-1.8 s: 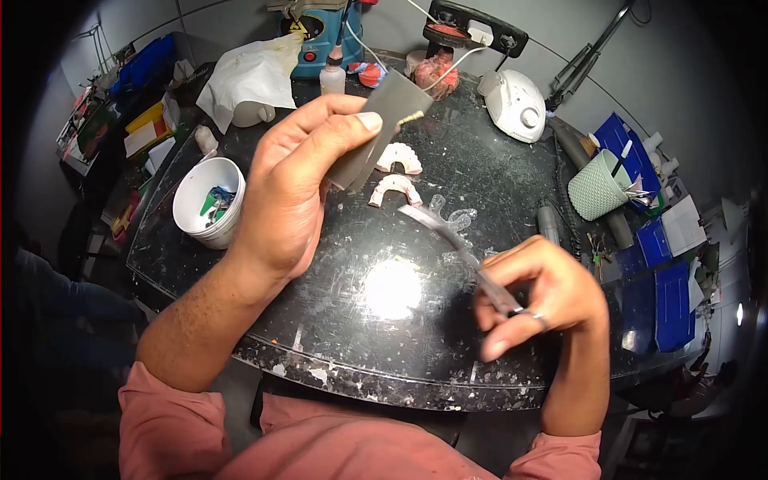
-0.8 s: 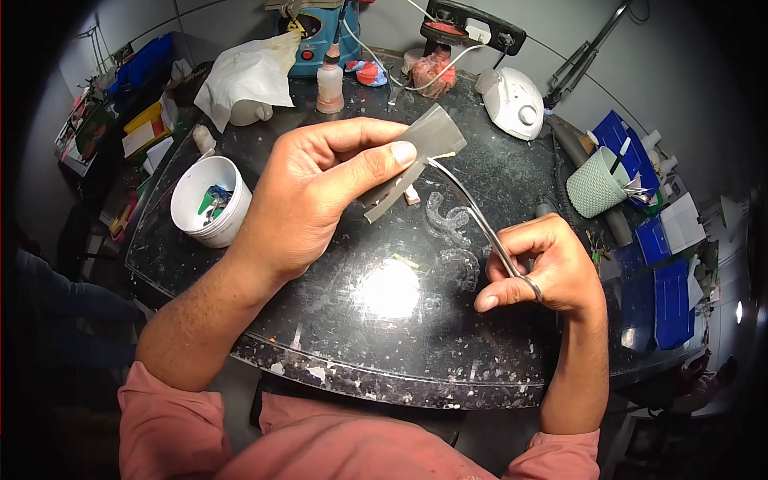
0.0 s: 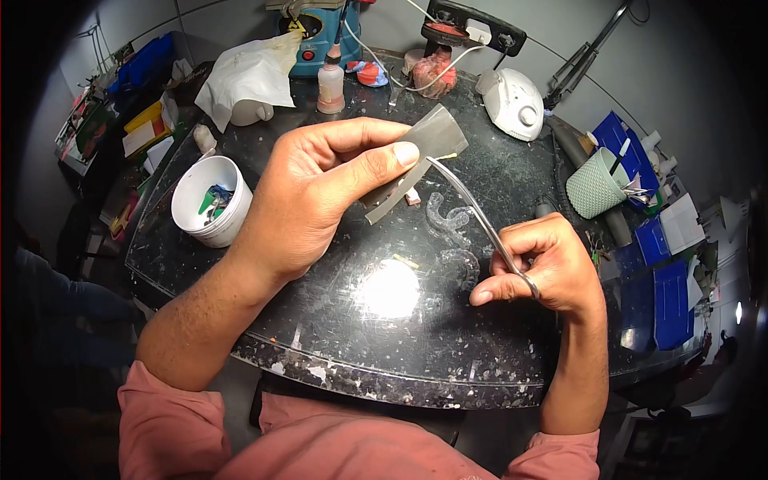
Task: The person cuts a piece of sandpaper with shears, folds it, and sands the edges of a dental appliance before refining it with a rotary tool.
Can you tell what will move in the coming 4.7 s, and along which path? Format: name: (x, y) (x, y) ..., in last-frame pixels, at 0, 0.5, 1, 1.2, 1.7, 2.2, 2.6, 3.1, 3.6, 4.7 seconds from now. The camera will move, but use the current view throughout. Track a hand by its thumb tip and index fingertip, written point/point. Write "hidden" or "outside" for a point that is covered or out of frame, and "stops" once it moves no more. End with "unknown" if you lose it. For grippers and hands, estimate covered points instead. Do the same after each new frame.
metal scissors: (485, 223) (532, 171) (494, 163) (493, 163) (492, 162) stops
larger gray and yellow sandpaper piece: (414, 152) (406, 148) (405, 152) (400, 149) (410, 156) (428, 176) (351, 123) (350, 154) stops
narrow sandpaper strip: (394, 198) (408, 182) (415, 182) (412, 181) (426, 184) (439, 194) (519, 175) (461, 207) (465, 222) (463, 220)
left hand: (406, 158)/(423, 141) (401, 148)/(416, 143) (404, 165)/(405, 150) (402, 163)/(399, 147) (411, 163)/(403, 148) (417, 175)/(420, 164) (350, 142)/(337, 123) (444, 221)/(460, 198) (448, 244)/(457, 219) (446, 236)/(453, 224)
right hand: (475, 299)/(530, 281) (505, 224)/(528, 214) (510, 203)/(515, 159) (508, 207)/(510, 165) (428, 176)/(430, 168) (447, 192)/(443, 181) (526, 180)/(526, 171) (469, 244)/(479, 230) (476, 235)/(493, 213) (479, 225)/(485, 216)

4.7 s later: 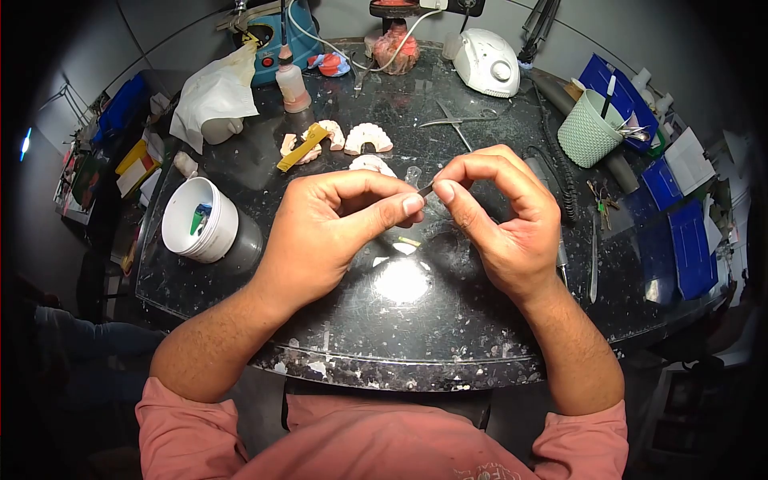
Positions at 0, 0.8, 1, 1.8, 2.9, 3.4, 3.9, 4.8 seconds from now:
narrow sandpaper strip: (426, 190) (427, 187) (423, 187) (416, 204) (429, 196) (427, 197) (429, 191) (420, 192)
left hand: (410, 209)/(419, 195) (408, 212)/(411, 200) (408, 204)/(412, 190) (402, 202)/(414, 181) (406, 211)/(417, 182) (405, 213)/(410, 182) (401, 213)/(411, 183) (409, 211)/(405, 197)
right hand: (443, 192)/(448, 180) (440, 195)/(441, 179) (440, 198)/(439, 185) (436, 219)/(440, 206) (441, 210)/(446, 194) (441, 213)/(445, 200) (441, 203)/(447, 193) (434, 203)/(437, 193)

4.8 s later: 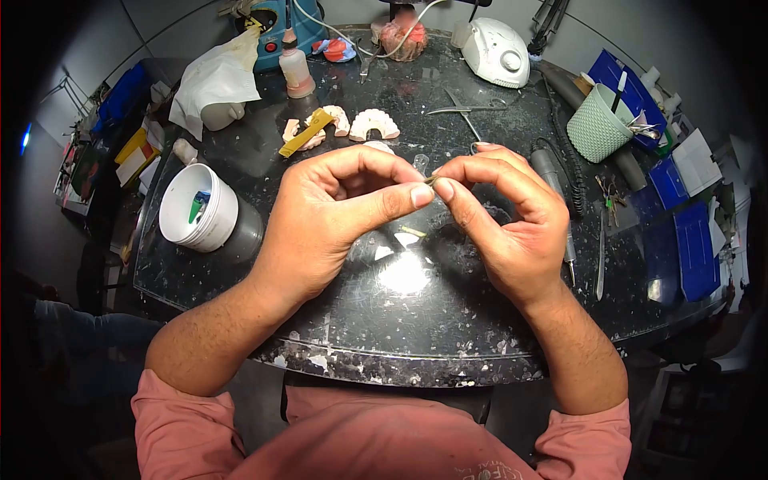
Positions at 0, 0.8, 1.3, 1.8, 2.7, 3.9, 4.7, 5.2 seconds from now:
narrow sandpaper strip: (431, 180) (430, 180) (431, 184) (429, 190) (437, 186) (586, 111) (633, 99) (616, 187)
gray rotary handpiece: (550, 178) (550, 178) (550, 178) (550, 178) (550, 178) (550, 178) (558, 252) (548, 256)
left hand: (420, 200)/(415, 185) (410, 179)/(417, 171) (418, 195)/(422, 177) (415, 207)/(412, 189) (406, 176)/(426, 181) (459, 212)/(475, 150) (594, 186)/(600, 179) (566, 235)/(568, 251)
right hand: (445, 192)/(449, 181) (444, 198)/(449, 185) (444, 203)/(451, 193) (442, 204)/(449, 193) (454, 198)/(456, 184) (591, 122)/(601, 110) (641, 112)/(637, 97) (623, 192)/(622, 161)

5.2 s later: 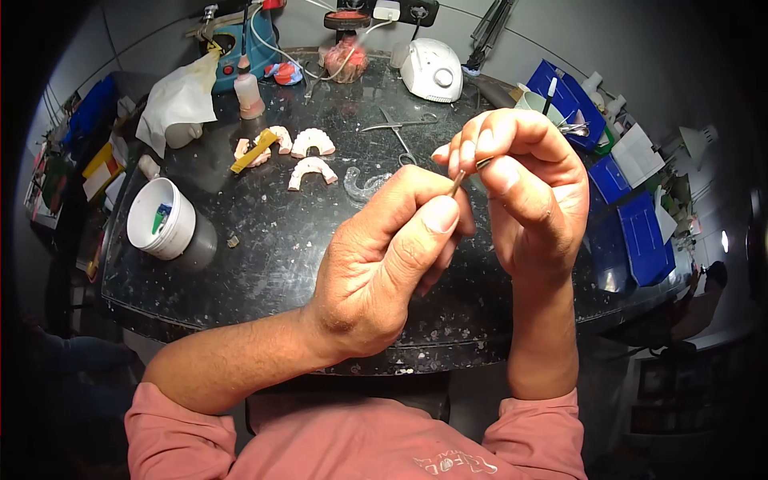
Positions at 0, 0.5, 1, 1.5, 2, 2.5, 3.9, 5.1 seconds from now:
narrow sandpaper strip: (480, 164) (469, 158) (470, 165) (467, 166) (464, 161) (458, 160) (455, 177) hidden
gray rotary handpiece: (442, 234) (443, 239) (443, 239) (443, 240) (427, 251) (429, 244) (437, 237) (563, 150)
right hand: (489, 168)/(482, 142) (492, 165)/(467, 141) (491, 168)/(459, 152) (489, 166)/(459, 156) (500, 162)/(455, 135) (471, 170)/(466, 157) (472, 189)/(472, 175) (543, 95)/(536, 82)

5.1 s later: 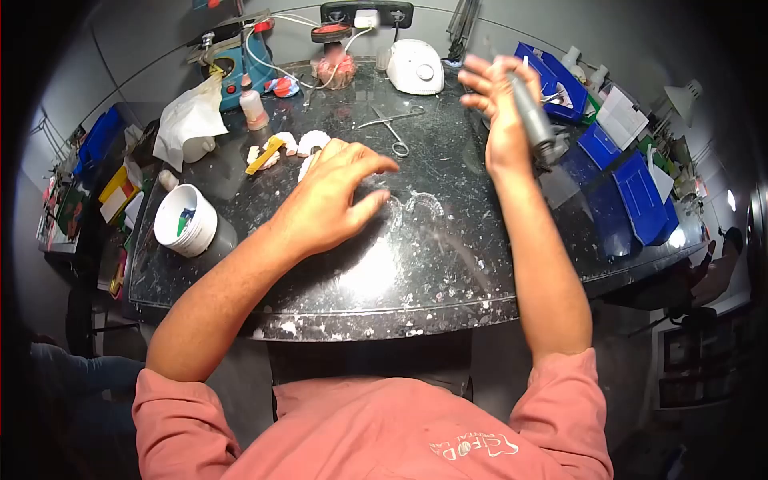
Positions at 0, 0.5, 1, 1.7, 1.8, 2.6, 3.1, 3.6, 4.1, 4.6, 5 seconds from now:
narrow sandpaper strip: hidden hidden hidden hidden hidden hidden hidden hidden (432, 58) (436, 57) (361, 99)
gray rotary handpiece: (532, 114) (455, 153) (425, 166) (431, 174) (433, 172) (439, 161) (409, 176) (429, 169) (438, 169) (438, 163) (436, 144)
clear dental aligner: (374, 168) (374, 168) (374, 168) (363, 152) (363, 150) (358, 147) (311, 158) (271, 170) stops
clear dental aligner: (370, 180) (370, 180) (370, 180) (370, 180) (370, 180) (370, 180) (370, 180) (373, 173) (366, 155) (367, 162) (353, 140)
left hand: (384, 191)/(385, 179) (365, 197)/(356, 190) (357, 190)/(350, 172) (349, 162)/(359, 148) (349, 158)/(361, 139) (358, 183)/(364, 137) (301, 180)/(299, 169) (357, 189)/(363, 166) (353, 171)/(350, 132) (343, 161)/(357, 133) (344, 169)/(328, 136)
right hand: (499, 68)/(496, 59) (412, 130)/(428, 119) (387, 161)/(394, 139) (378, 167)/(392, 149) (380, 165)/(394, 147) (385, 149)/(399, 138) (372, 190)/(387, 160) (380, 175)/(395, 138) (374, 173)/(414, 164) (372, 171)/(412, 169) (439, 136)/(426, 99)

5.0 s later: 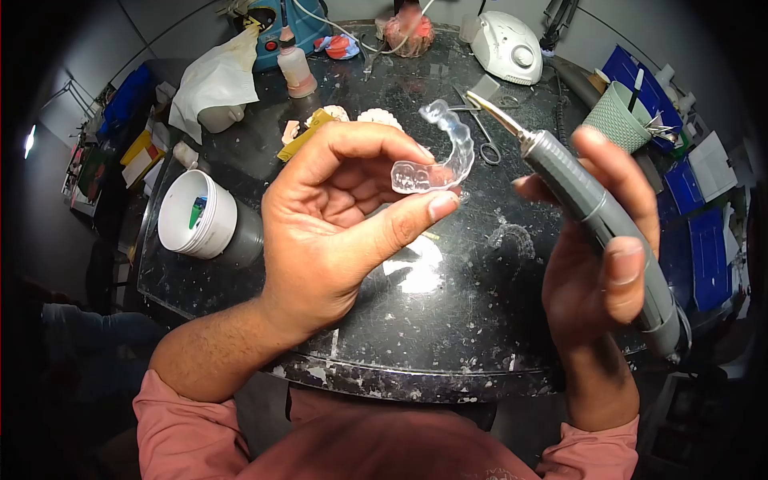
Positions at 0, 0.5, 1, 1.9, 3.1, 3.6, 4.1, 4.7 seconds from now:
narrow sandpaper strip: (482, 91) (428, 179) (440, 189) (441, 186) hidden (421, 154) (422, 182) (415, 192)
gray rotary handpiece: (600, 222) (547, 310) (544, 322) (554, 314) (556, 78) (551, 295) (528, 316) (517, 334)
clear dental aligner: (450, 156) (441, 148) (437, 154) (437, 153) (462, 157) (417, 142) (428, 150) (423, 163)
left hand: (428, 206)/(409, 145) (414, 215)/(401, 171) (416, 216)/(404, 176) (414, 216)/(403, 177) (420, 223)/(423, 166) (420, 190)/(400, 152) (418, 200)/(408, 163) (419, 201)/(405, 170)
right hand: (640, 249)/(576, 118) (467, 302)/(506, 228) (474, 305)/(516, 244) (476, 303)/(528, 223) (524, 61)/(538, 46) (479, 264)/(514, 201) (453, 282)/(481, 238) (446, 311)/(482, 254)

